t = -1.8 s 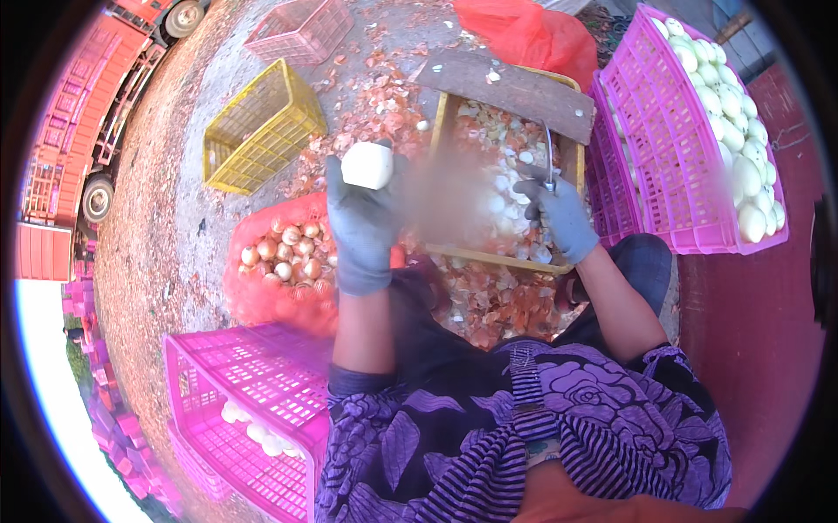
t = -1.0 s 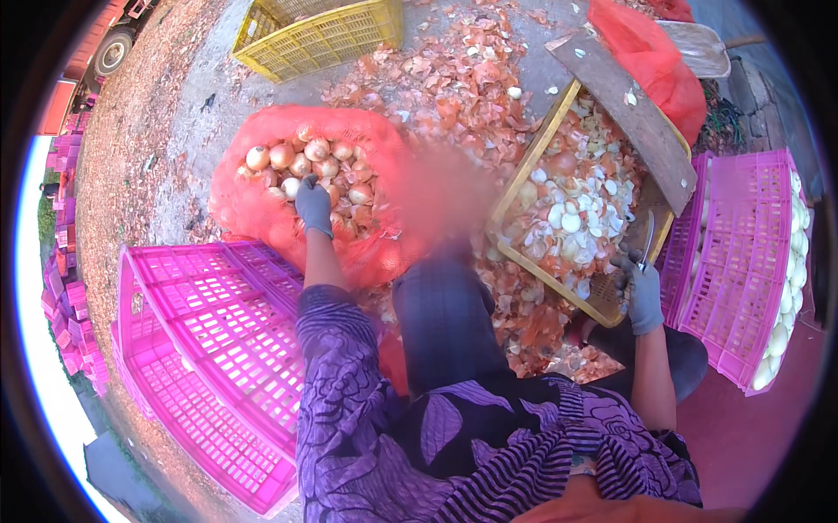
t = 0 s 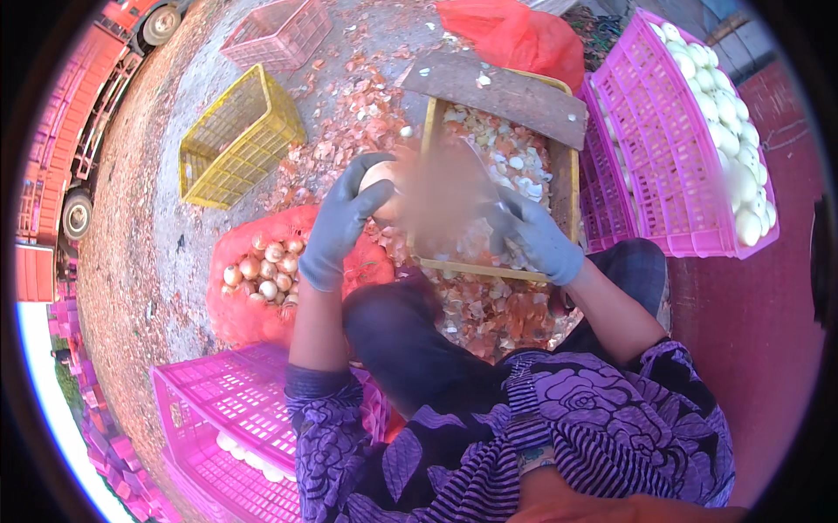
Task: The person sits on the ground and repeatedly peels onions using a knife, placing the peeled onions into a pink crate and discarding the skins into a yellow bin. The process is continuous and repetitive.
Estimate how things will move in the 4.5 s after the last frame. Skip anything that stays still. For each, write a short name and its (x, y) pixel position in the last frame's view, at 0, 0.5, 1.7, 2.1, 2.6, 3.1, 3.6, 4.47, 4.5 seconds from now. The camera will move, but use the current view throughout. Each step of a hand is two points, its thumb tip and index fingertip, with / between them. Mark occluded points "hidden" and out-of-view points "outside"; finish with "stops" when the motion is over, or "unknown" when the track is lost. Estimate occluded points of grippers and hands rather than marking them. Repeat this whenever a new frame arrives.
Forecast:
curved peeling knife: (490, 194) (544, 142) hidden hidden (541, 152) (601, 157) (541, 152) (473, 182) (473, 181)
large onion: (384, 188) (509, 184) (466, 182) (466, 192) (503, 208) (484, 187) (506, 192) (479, 193) (477, 192)
left hand: (385, 183)/(388, 161) (487, 154)/(516, 160) (482, 175)/(464, 162) (470, 170)/(479, 164) (497, 179)/(510, 180) (460, 162)/(495, 165) (512, 190)/(504, 168) (496, 197)/(494, 179) (494, 199)/(490, 178)
right hand: (486, 210)/(471, 190) (536, 200)/(532, 167) (506, 240)/(502, 231) (500, 249)/(488, 242) (515, 203)/(512, 187) (574, 194)/(552, 184) (515, 206)/(513, 180) (492, 226)/(495, 186) (491, 227)/(494, 187)

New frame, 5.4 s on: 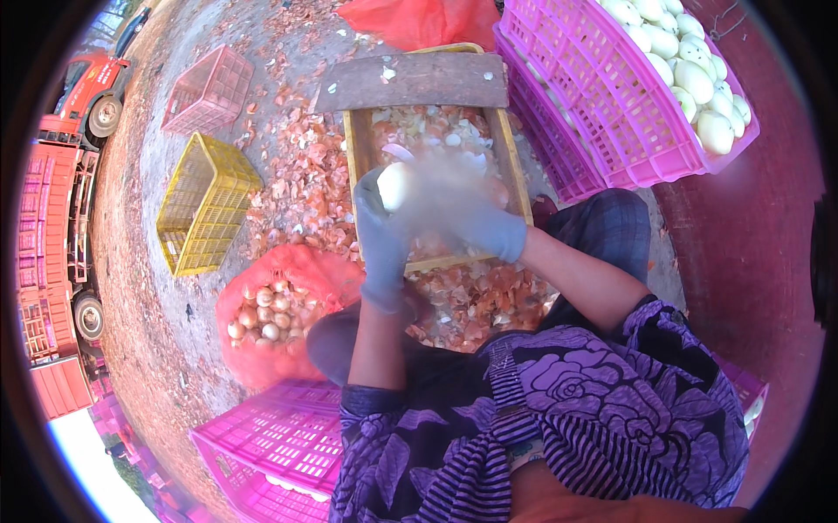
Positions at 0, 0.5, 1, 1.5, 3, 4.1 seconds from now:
curved peeling knife: hidden hidden (389, 192) hidden (474, 125) (438, 139)
large onion: (398, 187) (383, 194) (371, 196) (379, 203) (399, 201) (393, 198)
left hand: (418, 192)/(385, 167) (397, 197)/(384, 174) (380, 193)/(370, 179) (386, 194)/(382, 186) (383, 192)/(409, 175) (374, 192)/(397, 179)
right hand: (417, 210)/(400, 175) (442, 224)/(421, 185) (450, 229)/(423, 195) (449, 240)/(427, 226) (463, 165)/(458, 138) (424, 200)/(418, 175)

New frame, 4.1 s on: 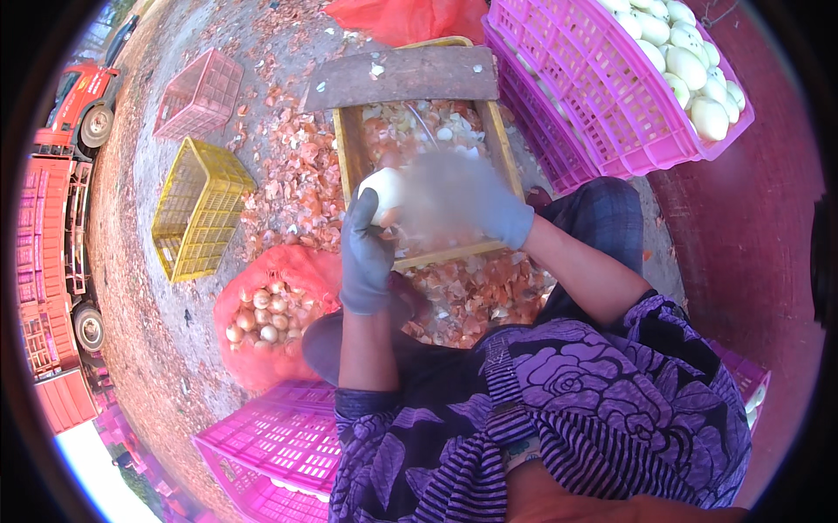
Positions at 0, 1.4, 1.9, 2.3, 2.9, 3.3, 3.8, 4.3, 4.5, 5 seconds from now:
curved peeling knife: (428, 133) (390, 159) (429, 155) (421, 175) (475, 177) (475, 189) (457, 194) (449, 201) (449, 205) (468, 215)
large onion: (384, 195) (354, 183) (301, 203) (172, 439) hidden hidden hidden hidden hidden hidden
left hand: (364, 189)/(388, 175) (320, 194)/(353, 168) (258, 228)/(290, 180) (195, 478)/(148, 413) (283, 306)/(280, 304) (356, 283)/(351, 286) (368, 311)/(362, 313) (356, 312)/(352, 315) (347, 301)/(343, 304) (354, 293)/(351, 296)
right hand: (416, 195)/(409, 170) (417, 230)/(401, 189) (438, 198)/(425, 159) (429, 215)/(416, 186) (475, 207)/(467, 183) (477, 215)/(471, 194) (470, 222)/(460, 205) (467, 230)/(455, 212) (466, 232)/(455, 214) (473, 237)/(464, 219)

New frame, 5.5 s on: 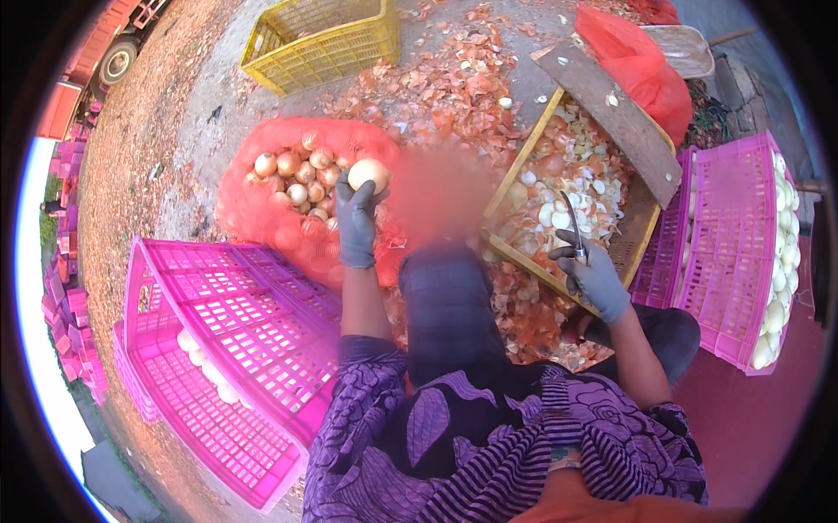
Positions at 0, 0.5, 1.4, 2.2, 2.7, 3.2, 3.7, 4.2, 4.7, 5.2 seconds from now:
curved peeling knife: (576, 230) (667, 181) hidden hidden hidden (655, 193) (584, 177) (591, 175) (599, 173) hidden
onion: (368, 177) (636, 188) (592, 188) (592, 198) (597, 189) (608, 194) (604, 195) (591, 188) (604, 190) (582, 173)
left hand: (370, 183)/(358, 166) (638, 219)/(631, 154) (603, 203)/(598, 174) (602, 195)/(601, 187) (607, 207)/(606, 175) (612, 213)/(615, 180) (615, 207)/(611, 193) (592, 195)/(592, 183) (616, 216)/(610, 174) (593, 187)/(578, 156)
right hand: (561, 262)/(559, 234) (643, 208)/(626, 186) (591, 248)/(585, 225) (599, 240)/(591, 218) (614, 226)/(605, 225) (617, 216)/(625, 192) (582, 229)/(598, 193) (569, 237)/(573, 211) (589, 227)/(597, 191) (589, 254)/(602, 212)

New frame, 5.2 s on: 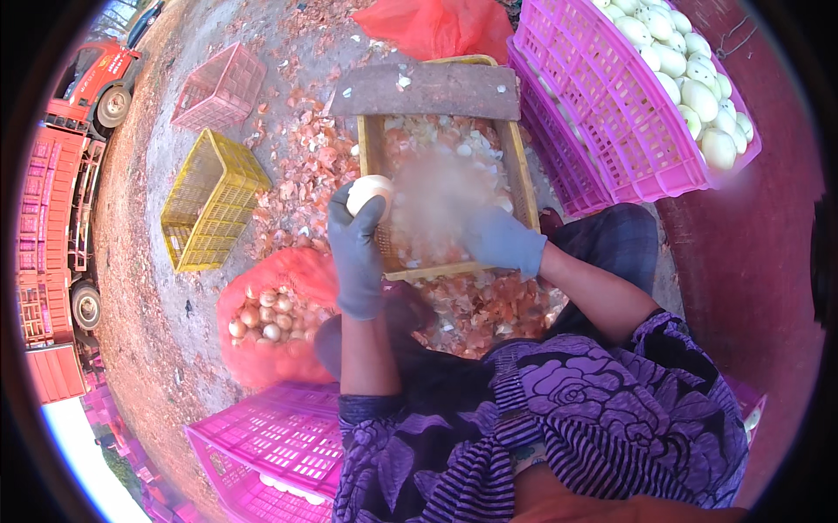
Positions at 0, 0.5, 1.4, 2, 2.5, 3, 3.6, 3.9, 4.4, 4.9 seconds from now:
curved peeling knife: hidden hidden hidden (462, 137) (454, 151) hidden hidden hidden hidden (466, 159)
onion: (371, 197) (383, 205) (375, 215) (405, 200) (413, 206) (404, 205) (400, 202) (385, 197) (377, 204) (423, 201)
left hand: (380, 202)/(363, 185) (403, 202)/(377, 195) (377, 224)/(372, 192) (422, 213)/(404, 181) (437, 214)/(404, 176) (414, 217)/(400, 183) (392, 209)/(397, 181) (396, 203)/(375, 186) (384, 205)/(372, 193) (429, 222)/(408, 183)
right hand: (457, 232)/(436, 194) (450, 230)/(429, 216) (444, 250)/(425, 240) (434, 202)/(425, 179) (440, 205)/(431, 180) (447, 203)/(440, 176) (444, 209)/(439, 184) (455, 243)/(436, 207) (442, 246)/(425, 234) (444, 206)/(441, 181)

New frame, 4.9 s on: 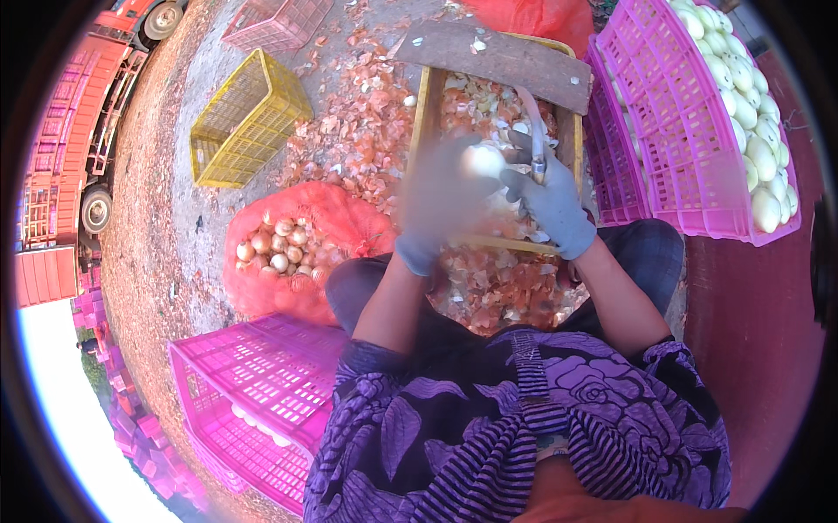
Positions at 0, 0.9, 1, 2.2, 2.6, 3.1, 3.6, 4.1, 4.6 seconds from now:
onion: (482, 162) (445, 149) (444, 149) (453, 155) (447, 154) (451, 148) (455, 152) (441, 147) (439, 151)
left hand: (483, 184)/(471, 140) (460, 157)/(446, 135) (461, 157)/(442, 135) (465, 150)/(458, 147) (444, 149)/(453, 134) (443, 146)/(456, 131) (447, 146)/(467, 138) (452, 145)/(441, 139) (432, 147)/(448, 137)
right hand: (503, 172)/(505, 148) (499, 204)/(492, 172) (497, 209)/(489, 177) (482, 199)/(478, 165) (479, 201)/(479, 182) (478, 175)/(479, 150) (495, 180)/(496, 174) (497, 206)/(494, 169) (485, 204)/(474, 202)

